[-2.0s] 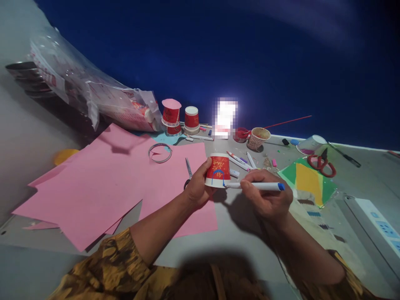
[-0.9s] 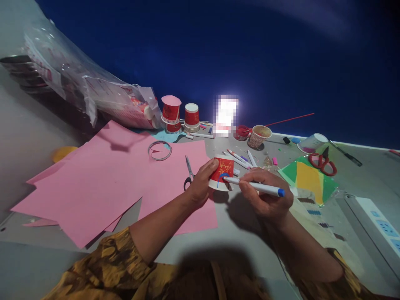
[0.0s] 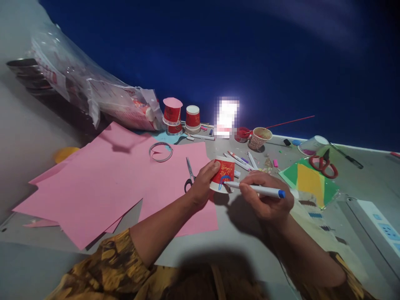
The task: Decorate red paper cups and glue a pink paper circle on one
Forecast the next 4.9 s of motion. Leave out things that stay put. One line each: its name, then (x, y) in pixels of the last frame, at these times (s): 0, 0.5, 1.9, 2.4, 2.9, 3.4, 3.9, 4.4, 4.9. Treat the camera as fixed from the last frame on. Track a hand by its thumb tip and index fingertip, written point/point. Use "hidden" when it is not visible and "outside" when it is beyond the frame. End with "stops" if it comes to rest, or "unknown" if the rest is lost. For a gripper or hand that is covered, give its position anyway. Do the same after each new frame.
red paper cup with blue drawings: (223, 174) (222, 174) (222, 174) (221, 174) (220, 172) stops
white marker with blue end: (255, 189) (251, 192) (259, 186) (260, 186) (257, 192) (260, 188) (261, 181) (257, 187) (252, 190)
left hand: (221, 161)/(226, 168) (220, 160)/(225, 166) (219, 160)/(227, 165) (218, 159)/(226, 164) (215, 156)/(226, 162) (214, 155)/(222, 160) stops
right hand: (243, 182)/(242, 189) (239, 187)/(239, 196) (246, 179)/(246, 186) (246, 180)/(247, 185) (244, 185)/(245, 194) (248, 181)/(247, 189) (248, 177)/(249, 180) (244, 183)/(242, 184) (242, 186)/(238, 184)

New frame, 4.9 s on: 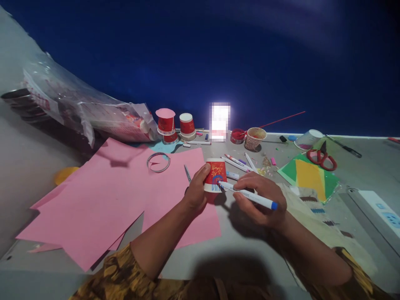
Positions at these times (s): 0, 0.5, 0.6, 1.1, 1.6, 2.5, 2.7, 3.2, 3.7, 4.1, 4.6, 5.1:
right hand: (238, 191)/(233, 190) (235, 193)/(232, 194) (236, 194)/(233, 197) (239, 192)/(237, 194) (238, 194)/(238, 197) (241, 191)/(239, 193) (240, 192)/(239, 195) (240, 190)/(239, 192) (235, 197)/(232, 200) (235, 196)/(232, 200) (236, 195)/(234, 200) (236, 192)/(235, 198)

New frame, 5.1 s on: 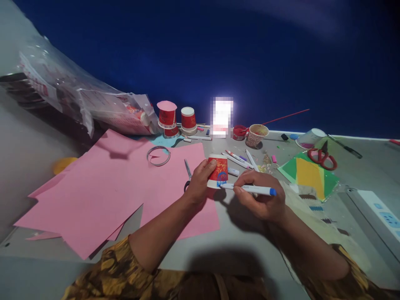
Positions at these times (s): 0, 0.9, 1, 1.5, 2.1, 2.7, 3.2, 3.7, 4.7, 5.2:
white marker with blue end: (248, 188) (249, 185) (255, 180) (252, 180) (252, 181) (247, 183) (251, 178) (261, 163) (261, 172) (258, 177)
left hand: (218, 159)/(219, 166) (217, 159)/(220, 165) (215, 157)/(220, 164) (213, 156)/(219, 162) (214, 156)/(220, 163) (216, 159)/(221, 167) (217, 158)/(223, 166) (210, 156)/(221, 160) (213, 159)/(225, 162) (215, 161)/(225, 162)
right hand: (237, 186)/(236, 192) (239, 183)/(238, 188) (243, 178)/(244, 182) (241, 179)/(242, 185) (240, 180)/(241, 185) (236, 182)/(237, 187) (239, 176)/(241, 179) (254, 160)/(246, 156) (247, 167)/(245, 167) (244, 173)/(244, 174)

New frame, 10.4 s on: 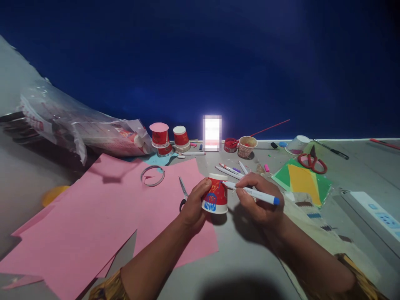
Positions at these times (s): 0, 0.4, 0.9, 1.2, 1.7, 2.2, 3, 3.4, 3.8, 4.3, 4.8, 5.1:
white marker with blue end: (251, 193) (250, 192) (248, 196) (253, 192) (252, 191) (255, 192) (254, 192) (254, 194) (253, 196) (251, 198) (251, 201) (249, 202)
right hand: (241, 189)/(238, 190) (240, 189)/(237, 191) (237, 193)/(236, 196) (242, 188)/(239, 192) (241, 187)/(239, 190) (242, 188)/(242, 191) (243, 188)/(242, 190) (242, 189)/(240, 192) (241, 192)/(239, 195) (239, 195)/(237, 197) (239, 198)/(237, 200) (237, 197)/(234, 201)

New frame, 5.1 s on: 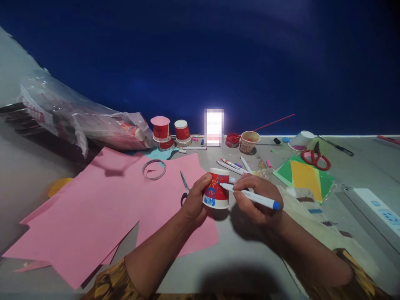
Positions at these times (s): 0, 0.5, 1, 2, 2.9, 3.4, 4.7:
red paper cup with blue drawings: (216, 188) (216, 188) (217, 188) (218, 190) (217, 189) (218, 189) (214, 177)
white marker with blue end: (250, 195) (253, 193) (254, 192) (257, 190) (256, 190) (254, 191) (243, 176)
left hand: (213, 174)/(218, 179) (212, 173)/(218, 176) (212, 174)/(218, 178) (212, 174)/(220, 177) (214, 176)/(221, 180) (214, 176)/(219, 180) (204, 168)/(213, 166)
right hand: (238, 191)/(235, 194) (241, 188)/(239, 192) (242, 187)/(240, 189) (244, 186)/(244, 190) (244, 185)/(241, 188) (242, 187)/(241, 191) (234, 175)/(232, 172)

